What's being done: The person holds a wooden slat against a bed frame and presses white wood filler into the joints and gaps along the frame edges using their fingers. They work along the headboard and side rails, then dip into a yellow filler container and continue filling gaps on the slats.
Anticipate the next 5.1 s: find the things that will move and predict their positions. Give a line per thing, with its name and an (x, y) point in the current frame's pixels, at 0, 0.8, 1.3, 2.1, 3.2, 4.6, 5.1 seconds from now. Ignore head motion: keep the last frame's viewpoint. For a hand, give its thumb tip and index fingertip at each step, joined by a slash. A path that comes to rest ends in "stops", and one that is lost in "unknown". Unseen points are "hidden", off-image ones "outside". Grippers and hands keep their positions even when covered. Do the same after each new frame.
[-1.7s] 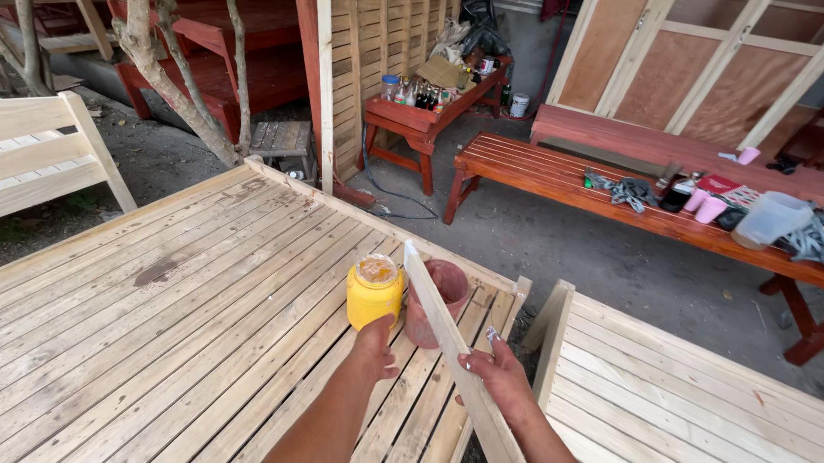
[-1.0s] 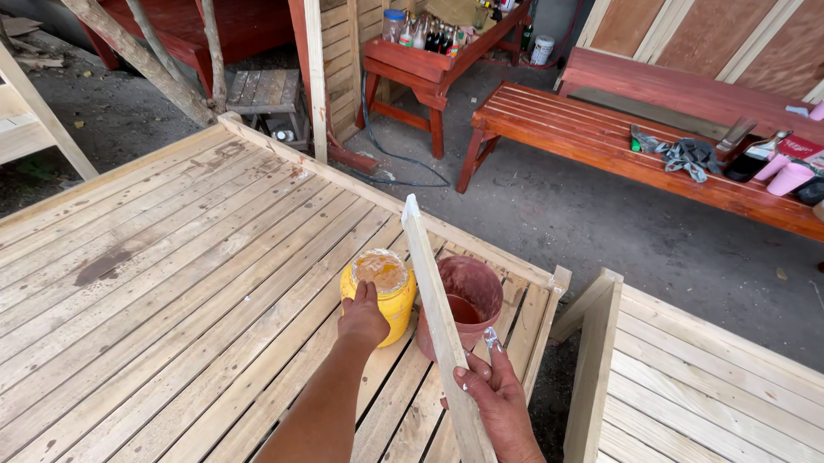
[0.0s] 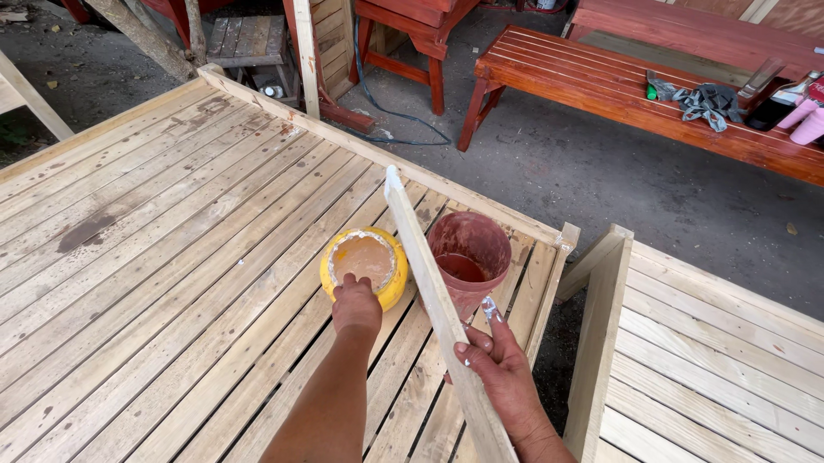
yellow filler jar: (363, 268) outside outside outside stops
wooden slat with white ends: (444, 322) outside outside outside outside outside outside
left hand: (370, 298)/(368, 288) outside outside outside outside outside outside
right hand: (462, 345)/(488, 303) outside/(564, 403) outside outside outside outside outside

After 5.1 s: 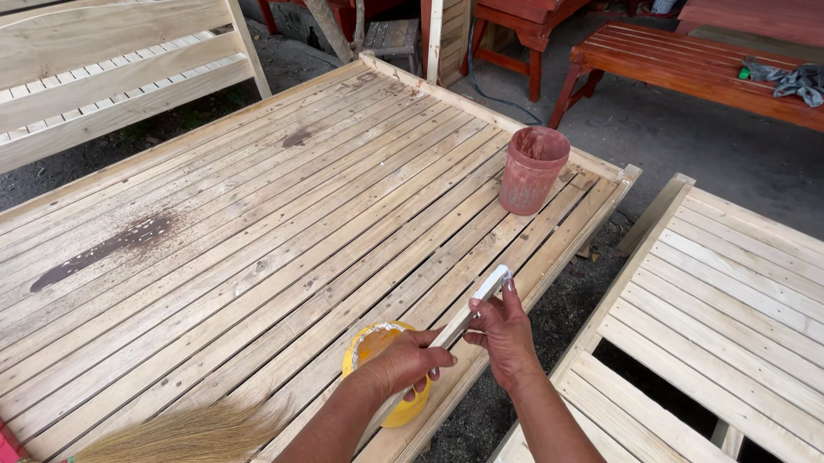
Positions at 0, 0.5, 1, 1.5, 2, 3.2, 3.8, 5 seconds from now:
wooden slat with white ends: (435, 349) (439, 353) (443, 353) (449, 373) (449, 392) (456, 396) (456, 396) (465, 403)
left hand: (456, 360)/(453, 330) (457, 365)/(453, 332) (457, 369)/(447, 332) (466, 384)/(447, 356) (465, 399)/(447, 373) (467, 412)/(447, 384) (466, 412)/(445, 385) (475, 419)/(458, 395)
right hand: (474, 297)/(489, 278) (465, 303)/(476, 286) (466, 307)/(483, 287) (515, 369)/(522, 358) (485, 389)/(498, 371) (477, 391)/(491, 367) (478, 404)/(485, 370) (459, 425)/(460, 405)

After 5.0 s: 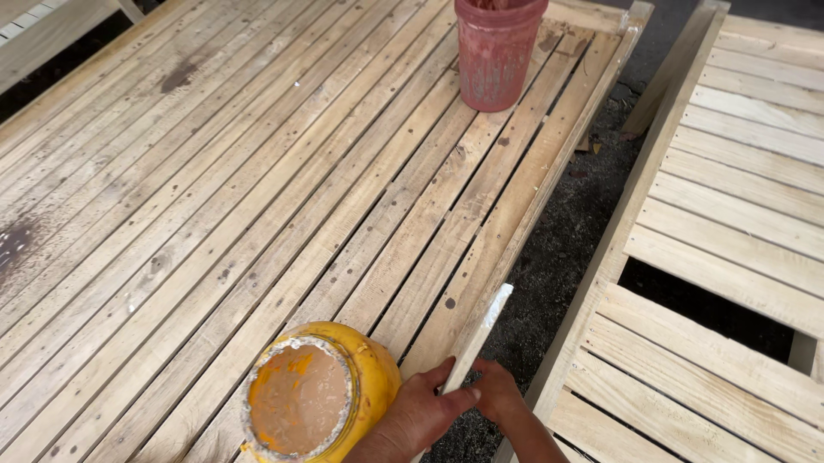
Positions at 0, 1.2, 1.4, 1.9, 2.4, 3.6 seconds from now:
yellow filler jar: (315, 394) (375, 354) (375, 354) (329, 412) outside outside
wooden slat with white ends: (460, 370) (401, 297) (392, 310) (274, 336) outside outside
left hand: (474, 393)/(452, 359) (376, 341)/(352, 355) (384, 350)/(354, 369) (316, 427)/(321, 415) outside outside
right hand: (462, 385)/(460, 360) (440, 374)/(473, 278) (442, 381)/(468, 287) (328, 398)/(343, 288) outside outside

